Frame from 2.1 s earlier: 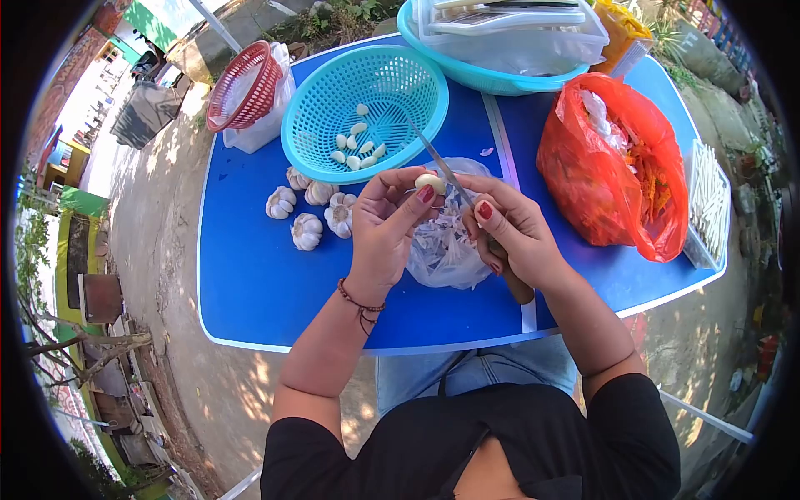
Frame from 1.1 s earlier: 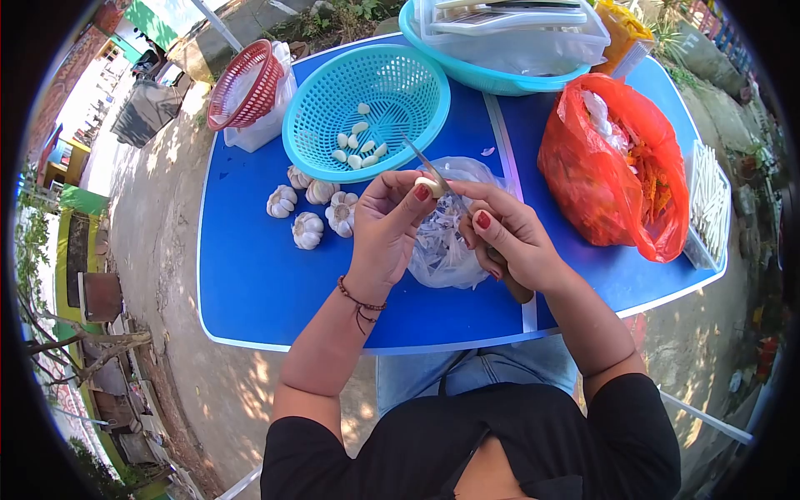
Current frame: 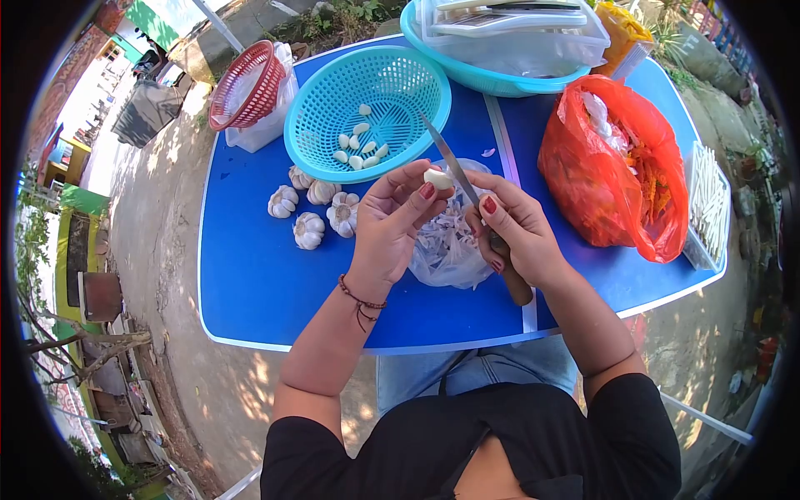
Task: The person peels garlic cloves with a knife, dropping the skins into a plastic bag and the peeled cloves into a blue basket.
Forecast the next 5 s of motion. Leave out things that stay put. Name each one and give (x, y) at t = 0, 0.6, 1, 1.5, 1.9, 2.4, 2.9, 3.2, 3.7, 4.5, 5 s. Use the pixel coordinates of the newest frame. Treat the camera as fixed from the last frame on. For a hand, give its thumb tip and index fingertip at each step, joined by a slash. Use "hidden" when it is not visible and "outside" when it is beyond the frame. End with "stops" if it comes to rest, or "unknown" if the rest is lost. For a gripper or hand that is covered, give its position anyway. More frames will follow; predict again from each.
wooden-handled knife: (475, 200) (481, 196) (476, 198) (475, 201) (459, 206) (409, 182) (467, 198) (480, 197) (491, 195) (476, 222) (473, 224)
plump garlic clove: (438, 179) (430, 176) (433, 177) (442, 184) (442, 177) (414, 154) (385, 132) stops
left hand: (427, 189)/(428, 164) (420, 185)/(424, 156) (425, 184)/(428, 156) (447, 201)/(437, 176) (441, 199)/(431, 172) (362, 153)/(357, 142) (423, 219)/(425, 204) (447, 219)/(453, 205) (452, 213)/(454, 194) (444, 213)/(452, 190) (445, 209)/(449, 190)
right hand: (488, 200)/(460, 175) (494, 193)/(465, 190) (491, 198)/(471, 192) (489, 200)/(459, 195) (474, 206)/(450, 183) (397, 162)/(385, 151) (462, 205)/(457, 193) (467, 218)/(467, 201) (483, 209)/(486, 201) (480, 240)/(467, 201) (479, 238)/(466, 198)

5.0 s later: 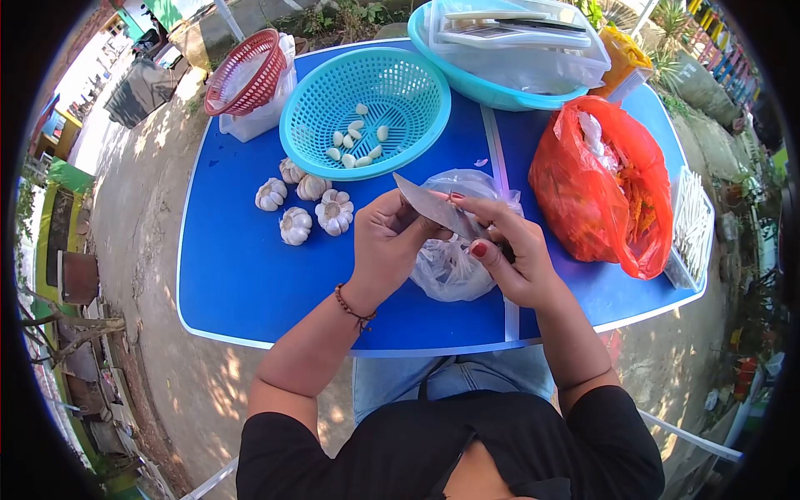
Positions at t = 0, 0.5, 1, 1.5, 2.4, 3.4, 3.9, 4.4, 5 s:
wooden-handled knife: (468, 230) (465, 228) (480, 220) (469, 219) (461, 217) (465, 216) (473, 214) (470, 232) (460, 220)
left hand: (440, 213)/(445, 195) (440, 214)/(443, 206) (449, 213)/(446, 207) (442, 213)/(444, 204) (436, 204)/(441, 198) (435, 200)/(439, 196) (439, 211)/(442, 188) (433, 211)/(433, 186) (431, 210)/(423, 192)
right hand: (472, 244)/(462, 203) (468, 242)/(460, 206) (499, 226)/(469, 210) (485, 236)/(461, 205) (481, 235)/(460, 204) (480, 225)/(459, 204) (489, 219)/(465, 200) (479, 240)/(469, 210) (478, 237)/(457, 203)

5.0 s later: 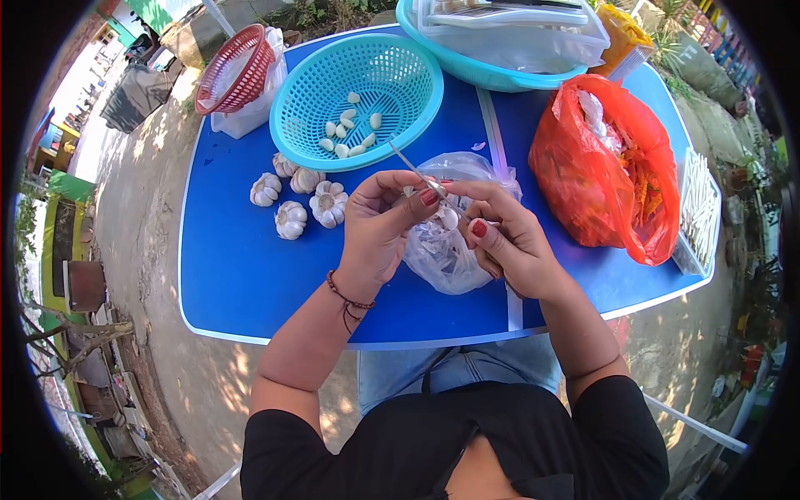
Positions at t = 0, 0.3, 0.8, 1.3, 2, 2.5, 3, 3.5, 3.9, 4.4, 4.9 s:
wooden-handled knife: (454, 207) (451, 204) (461, 216) (451, 215) (454, 215) (459, 214) (467, 206) (471, 202) (463, 203) (464, 202) (471, 202)
left hand: (423, 198)/(415, 179) (423, 196)/(414, 176) (418, 192)/(416, 172) (409, 195)/(428, 170) (424, 201)/(433, 178) (426, 202)/(425, 175) (426, 194)/(428, 172) (432, 196)/(432, 173) (429, 194)/(433, 172) (430, 194)/(437, 179) (436, 197)/(443, 181)
right hand: (473, 225)/(450, 190) (473, 223)/(449, 186) (466, 228)/(451, 183) (460, 238)/(451, 183) (462, 231)/(453, 185) (471, 228)/(451, 191) (481, 210)/(453, 185) (486, 206)/(456, 179) (480, 214)/(456, 177) (474, 214)/(457, 179) (484, 205)/(458, 184)

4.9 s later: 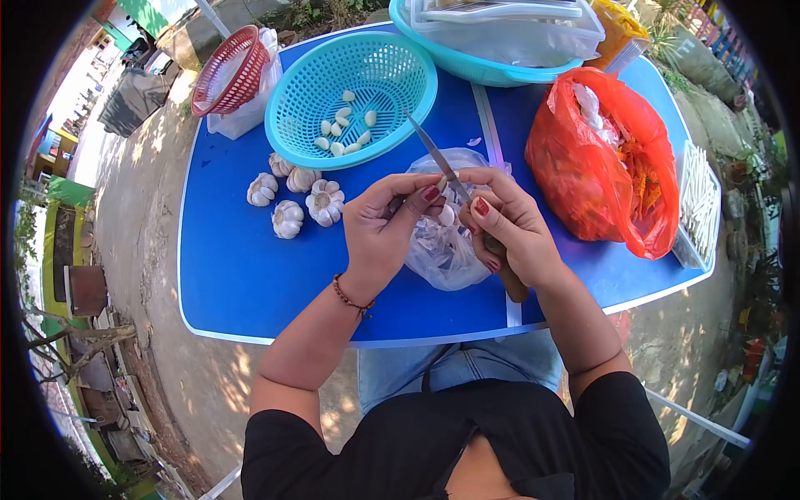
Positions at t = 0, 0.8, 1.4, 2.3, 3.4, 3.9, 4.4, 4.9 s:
wooden-handled knife: (465, 197) (461, 203) (466, 197) (450, 204) (451, 205) (465, 199) (455, 198) (456, 201)
right hand: (478, 200)/(453, 179) (479, 205)/(451, 186) (485, 205)/(461, 181) (467, 222)/(444, 181) (461, 220)/(444, 180) (481, 201)/(451, 178) (473, 212)/(445, 174) (471, 212)/(445, 177)

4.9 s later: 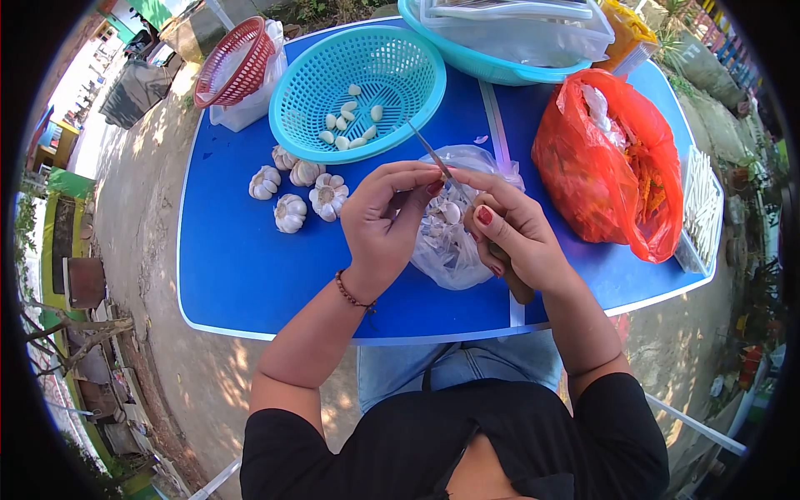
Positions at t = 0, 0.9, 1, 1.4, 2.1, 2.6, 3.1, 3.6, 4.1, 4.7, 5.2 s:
wooden-handled knife: (465, 199) (472, 201) (472, 199) (481, 195) (463, 198) (466, 199) (479, 194) (460, 198) (467, 196) (507, 156) (484, 211)
small garlic clove: (444, 177) (441, 175) (437, 172) (435, 172) (441, 174) (440, 175) (439, 174) (437, 173) (440, 175) (480, 160) (468, 180)
left hand: (428, 190)/(434, 175) (435, 190)/(432, 166) (433, 187)/(429, 166) (426, 183)/(425, 161) (434, 190)/(428, 169) (429, 189)/(430, 168) (428, 186)/(426, 164) (428, 187)/(426, 167) (431, 186)/(432, 165) (465, 161)/(470, 144) (452, 196)/(450, 177)
right hand: (480, 211)/(455, 174) (487, 199)/(456, 177) (487, 199)/(456, 177) (494, 195)/(460, 178) (480, 209)/(453, 175) (483, 206)/(454, 176) (489, 202)/(463, 166) (473, 210)/(451, 176) (485, 204)/(456, 172) (524, 169)/(491, 153) (494, 227)/(487, 180)

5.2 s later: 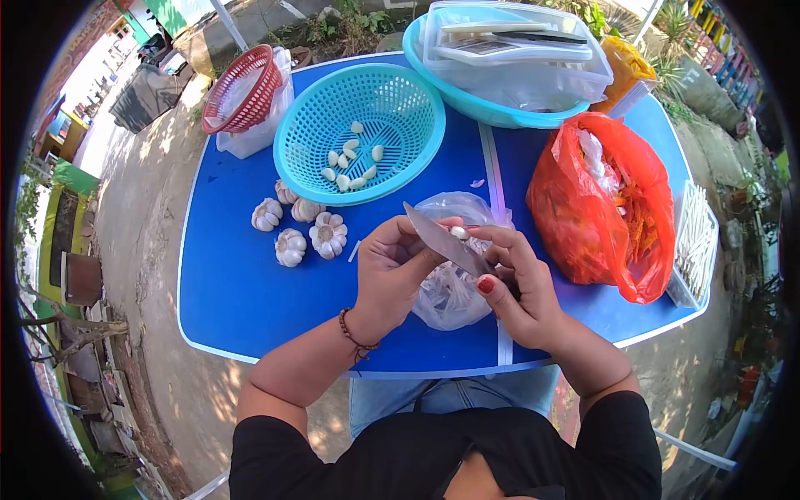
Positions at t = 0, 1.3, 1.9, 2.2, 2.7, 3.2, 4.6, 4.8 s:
wooden-handled knife: (472, 262) (462, 254) (468, 244) (474, 244) stops
right hand: (481, 279)/(477, 232) (485, 267)/(467, 233) (486, 264)/(466, 232) stops

